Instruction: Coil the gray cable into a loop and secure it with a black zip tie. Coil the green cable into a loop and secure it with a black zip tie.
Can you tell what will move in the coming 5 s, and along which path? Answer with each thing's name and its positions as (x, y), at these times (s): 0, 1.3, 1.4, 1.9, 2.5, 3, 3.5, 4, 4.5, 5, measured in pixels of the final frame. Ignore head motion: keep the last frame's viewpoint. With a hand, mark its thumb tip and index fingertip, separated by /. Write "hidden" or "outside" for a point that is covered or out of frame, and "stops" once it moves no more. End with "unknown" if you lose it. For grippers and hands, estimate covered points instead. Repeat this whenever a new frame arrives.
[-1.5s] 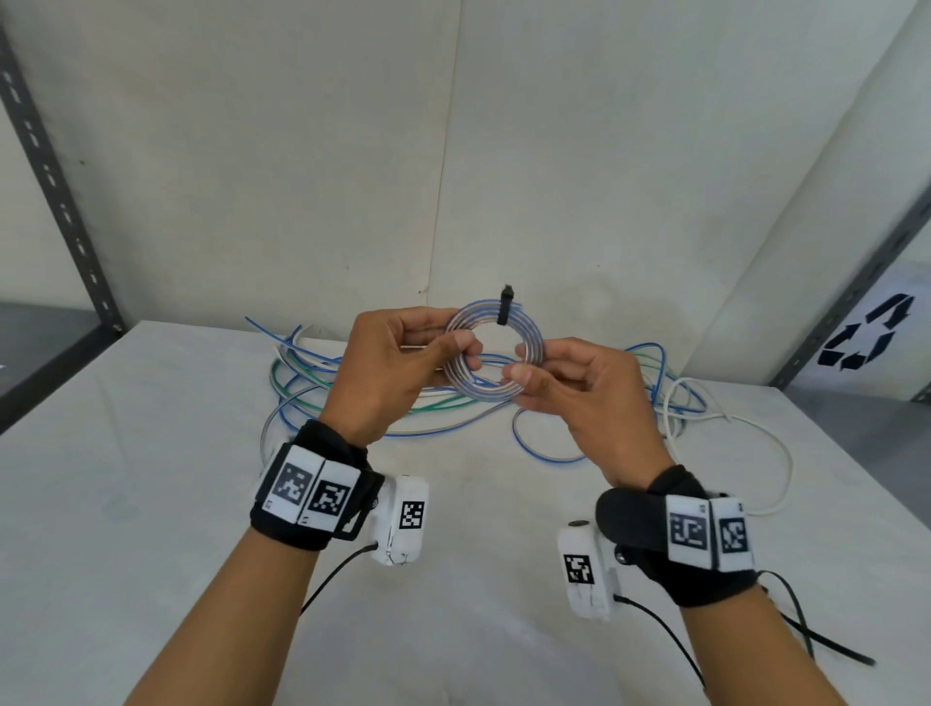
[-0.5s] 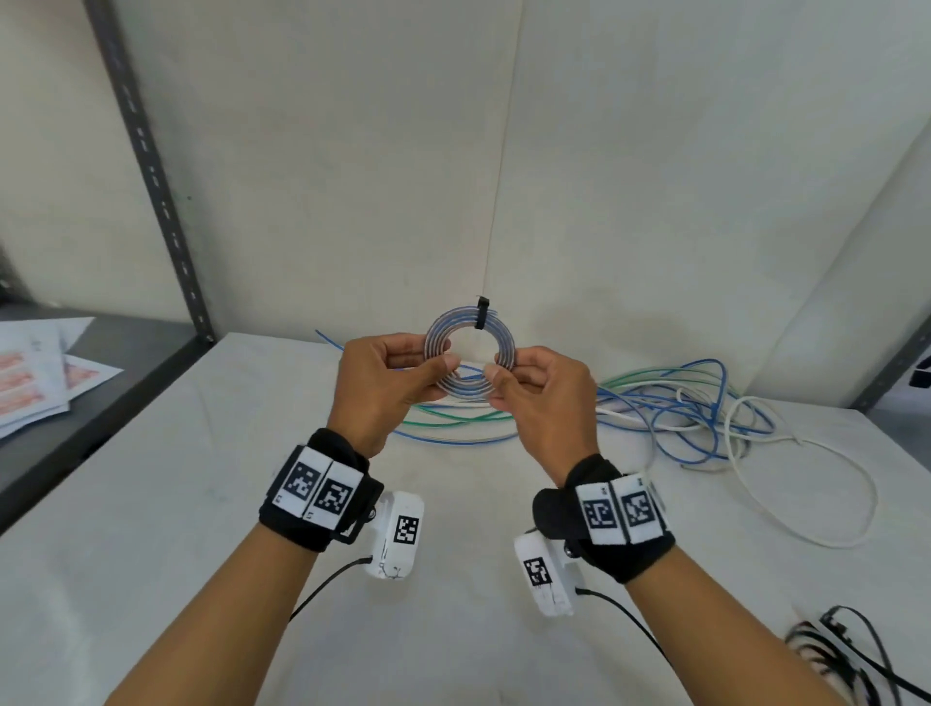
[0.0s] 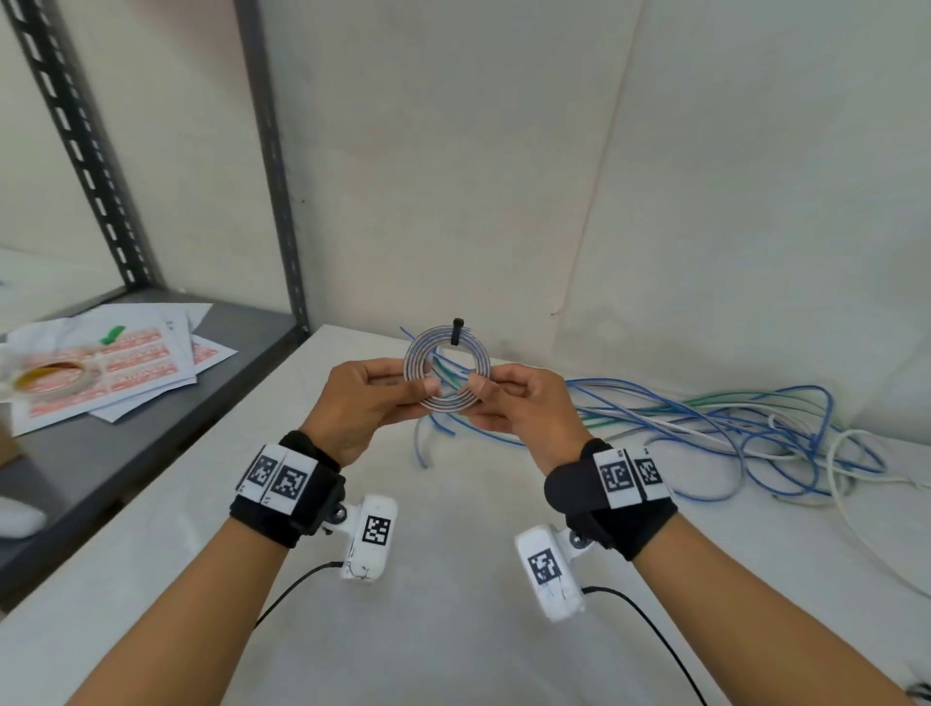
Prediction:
blue-gray coiled cable with zip tie: (447, 368) (346, 441) stops
green cable: (684, 403) (684, 403) (684, 403) (618, 413) (554, 380) (659, 289) (695, 269) (660, 310) (594, 246) (589, 274)
left hand: (434, 385)/(433, 370) (333, 437)/(323, 431) (331, 437)/(321, 430) (436, 358)/(444, 349) (508, 357)/(507, 359) (550, 288)/(546, 294) (670, 365)/(668, 340) (685, 352)/(693, 365) (594, 229)/(612, 249) (621, 267)/(633, 286)
right hand: (477, 379)/(475, 381) (354, 448)/(379, 437) (354, 450)/(378, 438) (496, 405)/(499, 391) (566, 407)/(564, 405) (709, 397)/(710, 395) (739, 304)/(722, 306) (726, 433)/(739, 416) (724, 460)/(752, 446) (655, 402)/(655, 406)

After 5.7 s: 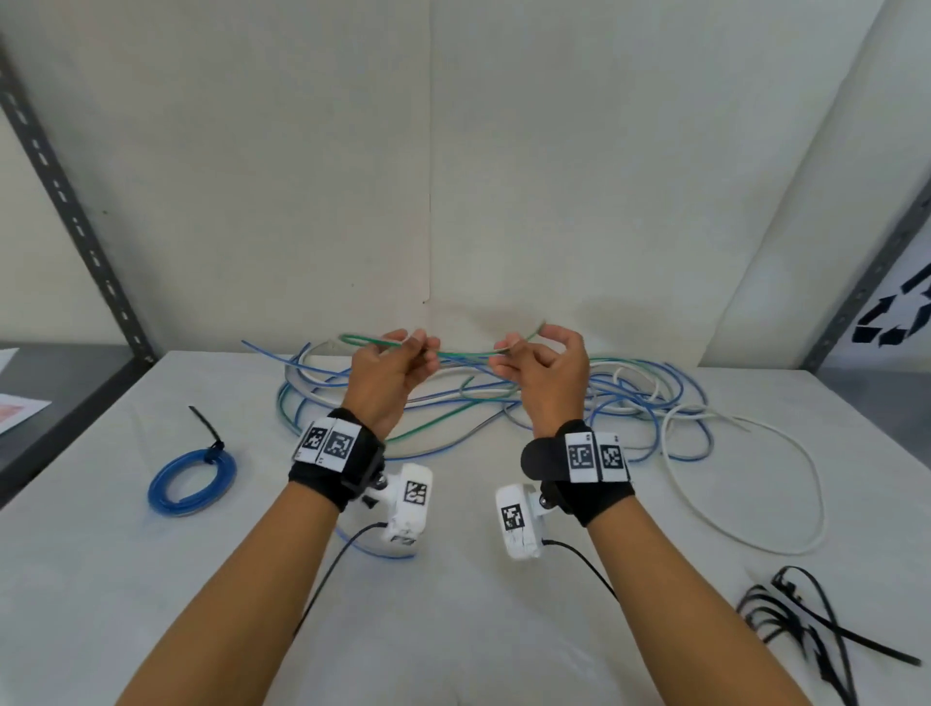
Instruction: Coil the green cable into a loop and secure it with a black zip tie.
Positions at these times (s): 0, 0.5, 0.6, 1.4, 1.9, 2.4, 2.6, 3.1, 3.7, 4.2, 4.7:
green cable: (451, 352) (453, 326) (445, 334) (470, 379) (458, 355) (453, 395) (463, 407) (434, 355) (437, 346) (476, 412) (446, 355)
left hand: (422, 334)/(419, 335) (424, 351)/(437, 336) (422, 347)/(426, 329) (458, 394)/(460, 388) (437, 348)/(447, 345) (447, 346)/(458, 367) (469, 363)/(454, 406) (410, 311)/(402, 346) (403, 313)/(410, 346) (478, 375)/(458, 421) (419, 315)/(418, 352)
right hand: (517, 338)/(536, 331) (495, 373)/(480, 348) (502, 363)/(502, 349) (481, 371)/(478, 358) (492, 348)/(488, 363) (471, 385)/(469, 387) (468, 395)/(468, 399) (496, 349)/(497, 363) (459, 360)/(458, 359) (484, 409)/(490, 411) (485, 352)/(482, 351)

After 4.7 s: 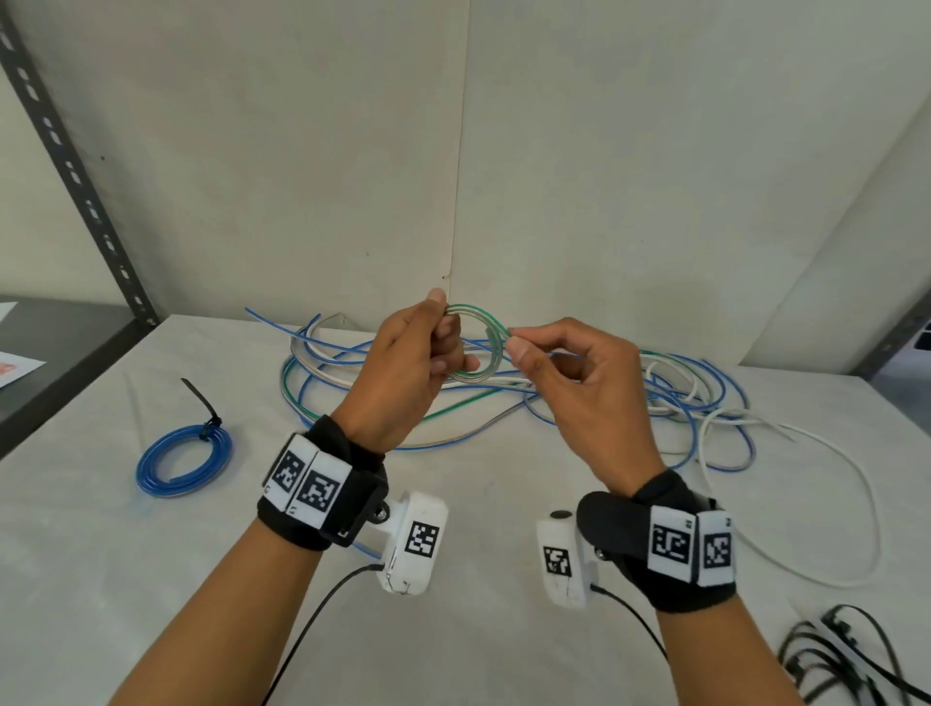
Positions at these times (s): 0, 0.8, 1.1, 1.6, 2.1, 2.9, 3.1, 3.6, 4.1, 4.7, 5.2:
green cable: (471, 342) (503, 410) (472, 355) (455, 333) (473, 355) (443, 320) (443, 320) (466, 324) (490, 361) (444, 337) (443, 326)
left hand: (442, 292)/(440, 336) (506, 352)/(480, 390) (452, 301)/(434, 339) (420, 284)/(412, 323) (458, 301)/(473, 359) (410, 278)/(400, 315) (407, 277)/(398, 313) (428, 297)/(426, 333) (459, 297)/(476, 357) (420, 287)/(399, 319) (409, 283)/(399, 322)
right hand: (518, 341)/(515, 339) (516, 392)/(513, 377) (536, 350)/(531, 343) (486, 351)/(489, 351) (511, 349)/(515, 341) (518, 354)/(510, 356) (483, 365)/(480, 371) (494, 348)/(484, 353) (523, 367)/(523, 380) (564, 346)/(559, 344) (475, 376)/(480, 384)

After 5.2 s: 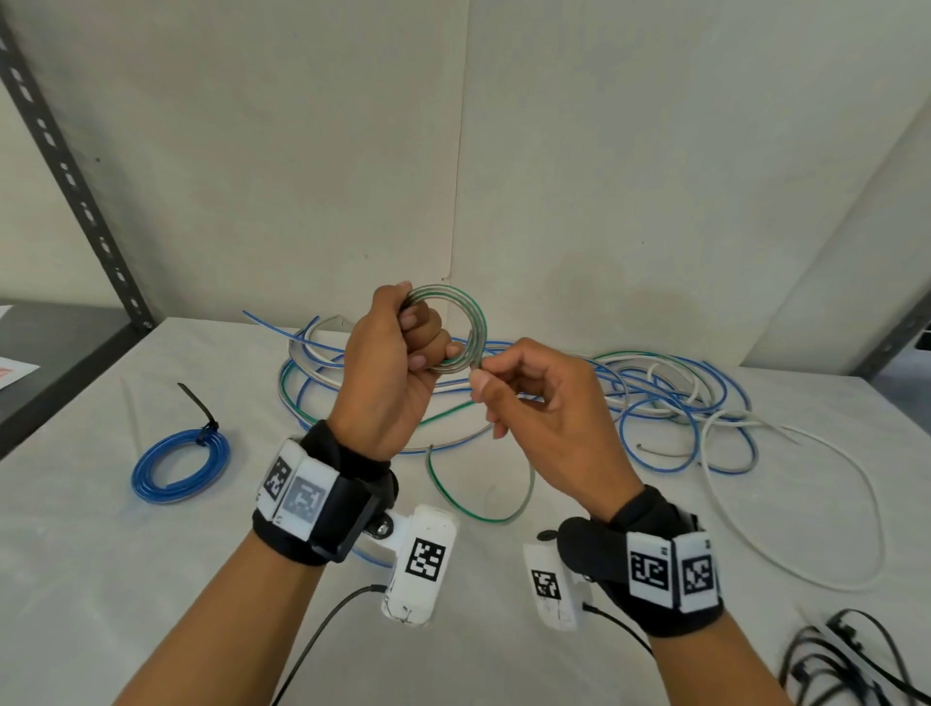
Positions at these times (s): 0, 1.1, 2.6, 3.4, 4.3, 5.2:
green cable: (444, 329) (474, 379) (464, 334) (469, 387) (448, 324) (486, 409)
left hand: (408, 286)/(398, 325) (472, 307)/(468, 375) (427, 305)/(431, 337) (471, 330)/(451, 382) (416, 289)/(410, 327) (495, 349)/(463, 402)
right hand: (476, 380)/(481, 388) (510, 378)/(506, 382) (497, 356)/(483, 347) (526, 379)/(516, 369) (494, 353)/(492, 339) (504, 390)/(498, 390)

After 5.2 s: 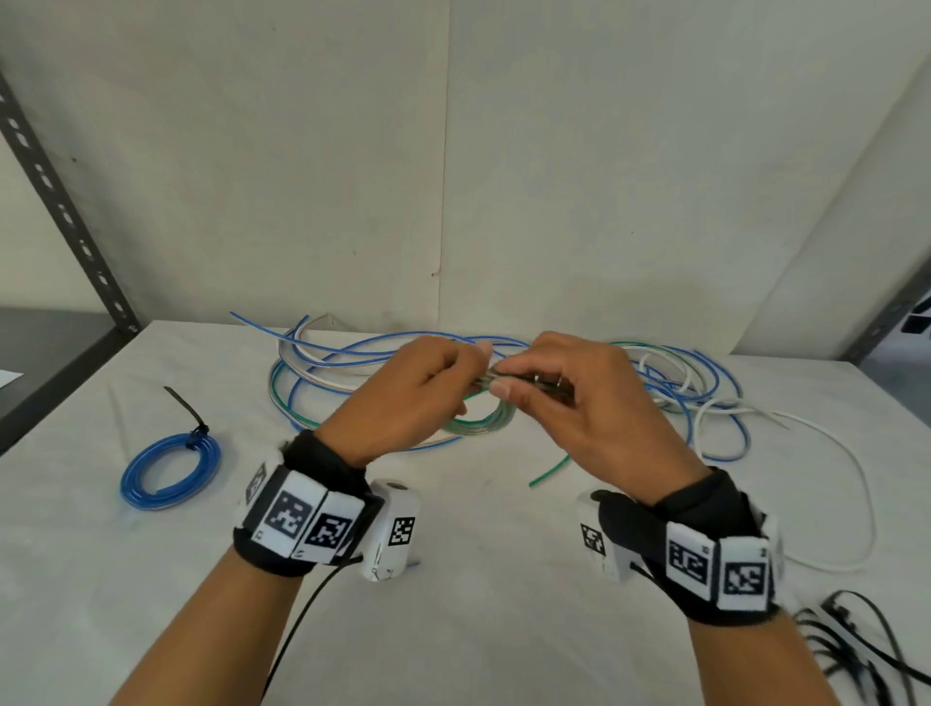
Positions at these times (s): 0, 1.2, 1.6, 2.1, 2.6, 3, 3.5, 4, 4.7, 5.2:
green cable: (479, 403) (446, 319) (459, 322) (477, 410) (453, 344) (449, 341) (461, 341) (493, 352) (481, 392) (481, 393)
left hand: (486, 343)/(455, 397) (411, 296)/(403, 333) (421, 300)/(417, 340) (485, 348)/(464, 402) (421, 291)/(412, 333) (418, 290)/(408, 327) (419, 306)/(427, 343) (460, 293)/(493, 347) (479, 376)/(482, 369) (476, 369)/(475, 363)
right hand: (496, 384)/(490, 384) (494, 337)/(503, 340) (501, 339)/(511, 340) (494, 389)/(501, 386) (508, 349)/(512, 348) (504, 346)/(501, 335) (499, 347)/(508, 311) (521, 348)/(526, 311) (508, 372)/(496, 351) (504, 384)/(510, 368)

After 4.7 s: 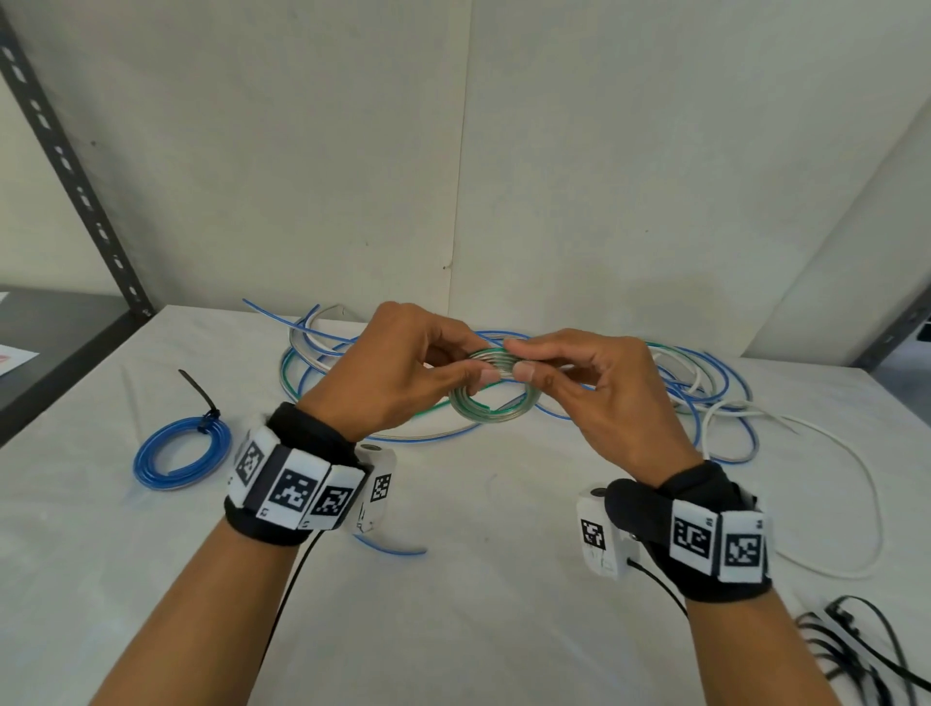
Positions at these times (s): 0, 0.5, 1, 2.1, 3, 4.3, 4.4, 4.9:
green cable: (493, 384) (493, 386) (571, 426) (673, 492) (439, 398) (435, 344) stops
black zip tie: hidden hidden hidden hidden (452, 390) (458, 359) stops
left hand: (491, 369)/(494, 362) (488, 362)/(487, 356) (592, 365)/(574, 412) (700, 446)/(675, 484) (435, 357)/(429, 384) (438, 316)/(436, 339) stops
right hand: (521, 366)/(510, 345) (516, 377)/(523, 362) (597, 421)/(610, 403) (796, 508)/(809, 540) (478, 388)/(478, 398) (461, 340)/(461, 359) (463, 343)/(464, 361) (468, 343)/(470, 364)

